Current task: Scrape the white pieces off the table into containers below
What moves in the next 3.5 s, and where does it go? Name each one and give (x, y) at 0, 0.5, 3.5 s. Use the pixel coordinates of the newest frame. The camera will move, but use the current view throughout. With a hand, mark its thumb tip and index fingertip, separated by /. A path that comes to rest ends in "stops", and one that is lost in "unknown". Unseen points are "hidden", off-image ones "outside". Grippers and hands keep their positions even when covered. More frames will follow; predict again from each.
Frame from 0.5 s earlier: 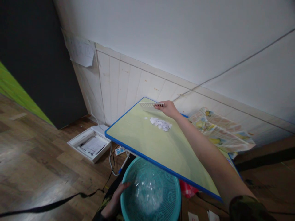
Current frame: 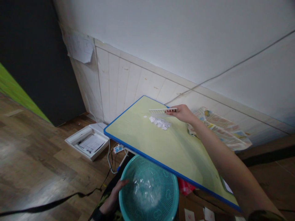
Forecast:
white slotted plastic scraper: (163, 113) (157, 116) (162, 119)
right hand: (167, 113)/(166, 112) (162, 116)/(160, 115) (165, 117)/(167, 118)

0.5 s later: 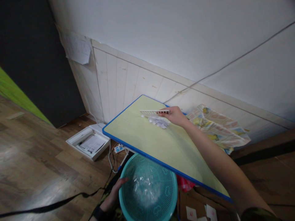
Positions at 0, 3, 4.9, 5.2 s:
white slotted plastic scraper: (154, 114) (160, 117) (151, 117) (154, 124)
teal plastic basket: (148, 188) (148, 189) (148, 188) (140, 184)
left hand: (128, 178)/(131, 176) (128, 178)/(133, 176) (128, 178)/(131, 179) (122, 175)/(123, 178)
right hand: (160, 115)/(158, 114) (163, 115)/(165, 116) (155, 118)/(155, 117) (158, 127)/(157, 125)

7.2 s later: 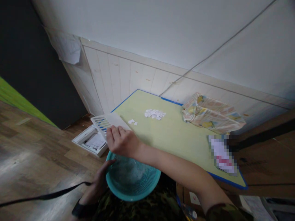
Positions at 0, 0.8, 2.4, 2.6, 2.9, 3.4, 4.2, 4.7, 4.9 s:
white slotted plastic scraper: (111, 125) (143, 131) (181, 115) (175, 115) (161, 114) (151, 110) (148, 111) stops
teal plastic basket: (134, 173) (134, 171) (149, 177) (149, 177) (148, 177) (147, 176) (148, 176) (148, 176) (143, 173)
left hand: (116, 161)/(119, 158) (119, 162)/(123, 158) (133, 169)/(135, 167) (132, 169)/(133, 169) (131, 168)/(134, 166) (129, 168)/(133, 168) (131, 168)/(133, 168) (130, 169)/(132, 169) (124, 165)/(126, 167)
right hand: (113, 138)/(109, 130) (151, 144)/(145, 135) (186, 113)/(186, 113) (180, 112)/(179, 112) (165, 110)/(164, 111) (155, 108)/(154, 105) (152, 113)/(150, 111) stops

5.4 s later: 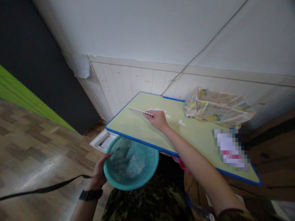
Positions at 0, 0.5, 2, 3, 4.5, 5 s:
white slotted plastic scraper: (142, 112) (139, 115) (140, 123) (157, 108) (150, 112) (151, 112)
right hand: (145, 115)/(143, 114) (144, 117)/(142, 116) (147, 120)/(146, 115) (160, 106)/(160, 102) (154, 109)/(155, 105) (155, 108)/(155, 105)

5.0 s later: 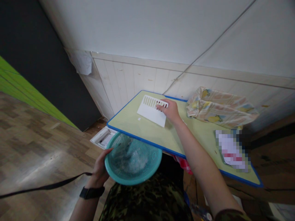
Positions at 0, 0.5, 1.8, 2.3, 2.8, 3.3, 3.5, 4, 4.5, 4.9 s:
white slotted plastic scraper: (153, 110) (151, 110) (153, 116) (156, 118) (156, 121) (155, 125) (157, 124) (156, 127) (158, 124) (153, 125)
right hand: (157, 107)/(158, 103) (157, 107)/(158, 103) (157, 113)/(160, 112) (161, 115)/(163, 114) (161, 118)/(162, 117) (160, 122)/(161, 120) (161, 121)/(162, 119) (162, 123)/(162, 121) (163, 120)/(163, 119) (158, 122)/(158, 120)

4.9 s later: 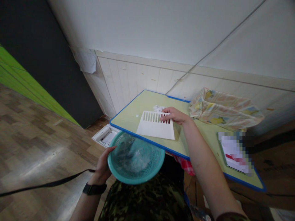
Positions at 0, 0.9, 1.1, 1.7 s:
white slotted plastic scraper: (156, 125) (154, 122) (154, 123) (157, 117)
right hand: (161, 121)/(161, 120) (159, 120)/(160, 118) (159, 120)/(159, 118) (161, 110)/(163, 112)

